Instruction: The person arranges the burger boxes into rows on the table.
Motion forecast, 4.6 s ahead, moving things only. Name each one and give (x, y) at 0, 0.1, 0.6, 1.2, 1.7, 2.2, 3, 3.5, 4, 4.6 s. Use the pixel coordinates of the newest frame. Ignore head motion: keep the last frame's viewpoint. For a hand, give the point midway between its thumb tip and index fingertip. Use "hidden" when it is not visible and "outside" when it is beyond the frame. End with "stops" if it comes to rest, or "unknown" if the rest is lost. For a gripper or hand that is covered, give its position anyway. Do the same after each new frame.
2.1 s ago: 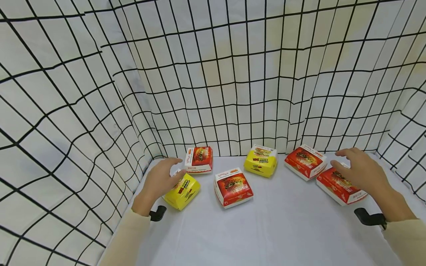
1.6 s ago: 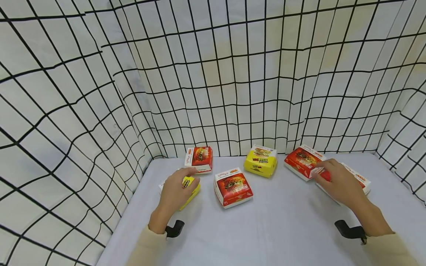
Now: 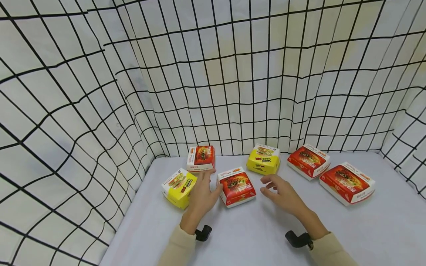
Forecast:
red and white burger box: (236, 186) (236, 186) (236, 186) (237, 187) (238, 188) (238, 189) (241, 191) (245, 192) (251, 195) (252, 195)
left hand: (211, 177) (211, 177) (218, 179) (221, 180) (221, 181) (222, 181) (224, 183) (228, 185) (237, 190) (238, 193)
right hand: (252, 185) (251, 186) (243, 187) (242, 187) (244, 187) (245, 190) (247, 191) (248, 189) (255, 185) (255, 184)

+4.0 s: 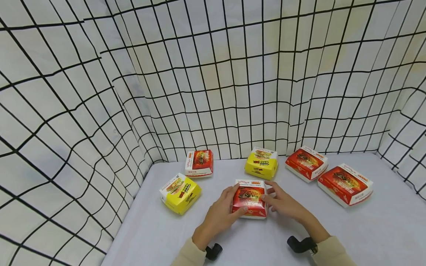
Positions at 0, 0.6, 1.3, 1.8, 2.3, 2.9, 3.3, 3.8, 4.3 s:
left hand: (235, 194) (236, 197) (228, 192) (229, 190) (231, 194) (230, 193) (230, 193) (226, 190) (229, 192)

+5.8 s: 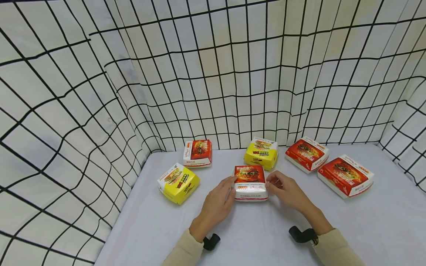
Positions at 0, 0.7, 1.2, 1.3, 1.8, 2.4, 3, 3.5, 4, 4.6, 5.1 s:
left hand: (229, 183) (231, 184) (232, 185) (232, 185) (231, 185) (231, 186) (231, 186) (230, 183) (225, 166) (232, 150) (239, 149)
right hand: (257, 182) (254, 178) (255, 179) (255, 179) (255, 179) (255, 179) (256, 179) (260, 176) (266, 163) (269, 147) (263, 147)

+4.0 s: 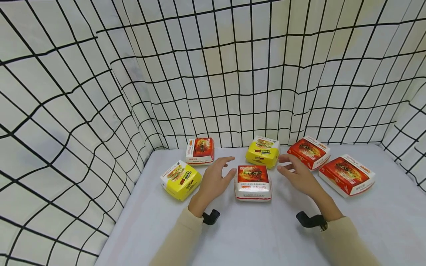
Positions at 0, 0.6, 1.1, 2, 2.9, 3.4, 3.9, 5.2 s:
left hand: (227, 164) (234, 148) (241, 148) (244, 151) (244, 150) (241, 149) (239, 147) (244, 150)
right hand: (268, 162) (271, 146) (265, 146) (261, 148) stops

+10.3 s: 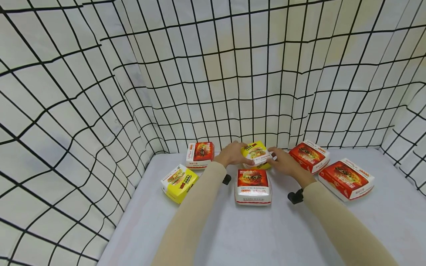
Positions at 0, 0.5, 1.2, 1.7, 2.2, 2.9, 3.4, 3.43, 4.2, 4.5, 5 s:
left hand: (242, 154) (241, 153) (238, 154) (236, 154) (234, 156) (234, 157) (233, 157) (233, 157) (232, 157) (230, 157) (219, 147)

